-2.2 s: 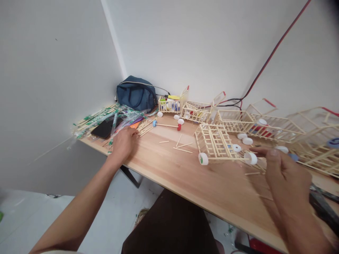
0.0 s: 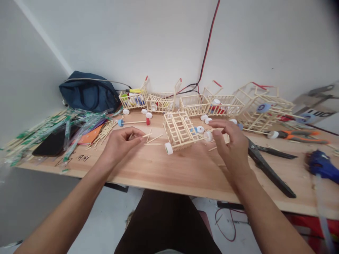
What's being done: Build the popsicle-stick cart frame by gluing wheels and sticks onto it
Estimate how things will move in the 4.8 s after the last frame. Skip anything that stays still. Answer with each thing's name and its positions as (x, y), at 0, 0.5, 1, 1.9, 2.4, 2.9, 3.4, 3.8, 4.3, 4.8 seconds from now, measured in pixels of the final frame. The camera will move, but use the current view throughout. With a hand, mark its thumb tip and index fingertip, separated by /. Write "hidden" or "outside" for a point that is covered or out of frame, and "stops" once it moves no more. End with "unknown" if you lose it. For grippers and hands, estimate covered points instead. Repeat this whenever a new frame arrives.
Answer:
thin wooden stick: (145, 135) (163, 140) (166, 141) (169, 140) hidden hidden hidden hidden (167, 140) (105, 132)
left hand: (145, 138)/(143, 138) (162, 142)/(161, 141) (168, 140)/(166, 141) (174, 143)/(169, 144) (175, 144)/(173, 141) (175, 142)/(175, 140) (175, 141)/(175, 143) (173, 142)/(176, 143) (164, 140)/(164, 142) (108, 135)/(109, 133)
right hand: (214, 130)/(209, 126) (194, 144)/(192, 140) (194, 142)/(192, 142) (186, 144)/(189, 141) (184, 143)/(185, 138) (185, 142)/(185, 139) (184, 143)/(186, 139) (185, 142)/(185, 140) (185, 142)/(185, 139) (187, 143)/(188, 138)

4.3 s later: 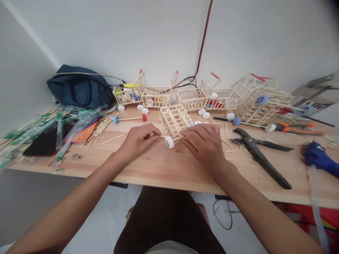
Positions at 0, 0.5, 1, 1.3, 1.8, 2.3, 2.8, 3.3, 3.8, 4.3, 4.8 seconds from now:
thin wooden stick: (163, 136) (99, 130) hidden hidden hidden hidden hidden hidden hidden hidden hidden
short wooden stick: (129, 137) (129, 137) (129, 138) (147, 120) (167, 113) (171, 96) (180, 91) (189, 87) (189, 94) (188, 91) hidden
short wooden stick: hidden hidden (202, 139) (200, 126) (178, 110) (176, 102) (184, 97) (192, 91) (191, 97) (192, 93) hidden
left hand: (160, 137)/(160, 138) (101, 133)/(104, 131) (128, 138)/(129, 140) (148, 122)/(146, 123) (180, 104)/(180, 103) (175, 102)/(186, 60) (185, 98)/(208, 47) (191, 98)/(187, 105) (186, 106)/(182, 112) (172, 82)/(177, 84) (173, 95)/(171, 92)
right hand: (182, 137)/(182, 135) (184, 139)/(184, 134) (191, 134)/(191, 130) (200, 127)/(197, 123) (184, 101)/(184, 106) (177, 93)/(180, 103) (178, 89)/(185, 98) (189, 77)/(194, 88) (195, 89)/(190, 97) (190, 83)/(192, 92) (171, 89)/(175, 97)

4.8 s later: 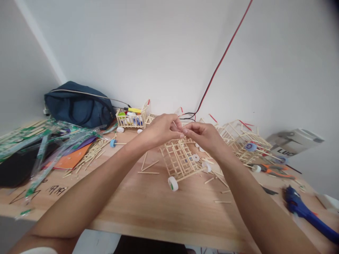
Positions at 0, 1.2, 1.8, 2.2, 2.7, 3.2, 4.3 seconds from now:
short wooden stick: hidden hidden hidden hidden hidden (178, 137) (180, 145)
short wooden stick: hidden hidden hidden hidden hidden (182, 137) (182, 147)
left hand: (182, 136)/(181, 132) (185, 145)/(177, 140) (183, 141)/(178, 142) (184, 142)/(179, 144) (185, 144)/(180, 146) (184, 141)/(179, 140) (185, 142)/(183, 143)
right hand: (182, 131)/(182, 136) (178, 150)/(176, 137) (181, 147)/(177, 136) (178, 152)/(178, 135) (179, 153)/(178, 138) (188, 143)/(184, 139) (183, 149)/(182, 152)

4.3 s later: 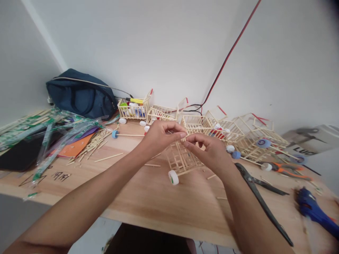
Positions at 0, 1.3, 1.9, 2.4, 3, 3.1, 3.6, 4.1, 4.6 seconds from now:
short wooden stick: (183, 138) (177, 128) (178, 128) (177, 130) (179, 130) (180, 130) (179, 128) (179, 128) (179, 131)
short wooden stick: (185, 140) (186, 126) (186, 127) (186, 127) (186, 128) (186, 126) (187, 125) (188, 124) (185, 127)
left hand: (188, 135)/(186, 135) (178, 129)/(175, 127) (180, 131)/(177, 129) (180, 133)/(178, 127) (179, 133)/(179, 126) (180, 133)/(179, 126) (183, 134)/(178, 125) (183, 133)/(177, 124) (181, 134)/(180, 126)
right hand: (186, 142)/(185, 145) (186, 132)/(188, 136) (186, 132)/(188, 137) (186, 134)/(188, 137) (185, 135)/(187, 138) (185, 134)/(186, 138) (185, 134)/(188, 137) (185, 133)/(188, 139) (186, 135)/(187, 138)

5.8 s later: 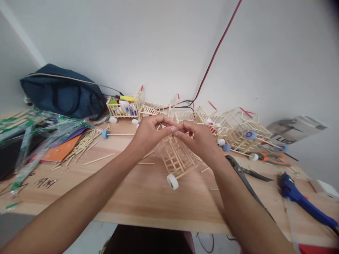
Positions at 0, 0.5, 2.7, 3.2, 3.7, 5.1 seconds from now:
blue hot glue gun: (298, 196) (298, 196) hidden hidden (222, 144) (209, 142)
short wooden stick: (167, 127) (170, 128) (174, 133) (176, 133) stops
left hand: (179, 129)/(175, 127) (176, 123)/(166, 124) (177, 130)/(171, 129) (177, 129)/(176, 129) (182, 127)/(181, 127) (180, 130)/(182, 130)
right hand: (174, 132)/(175, 136) (223, 126)/(214, 135) unknown

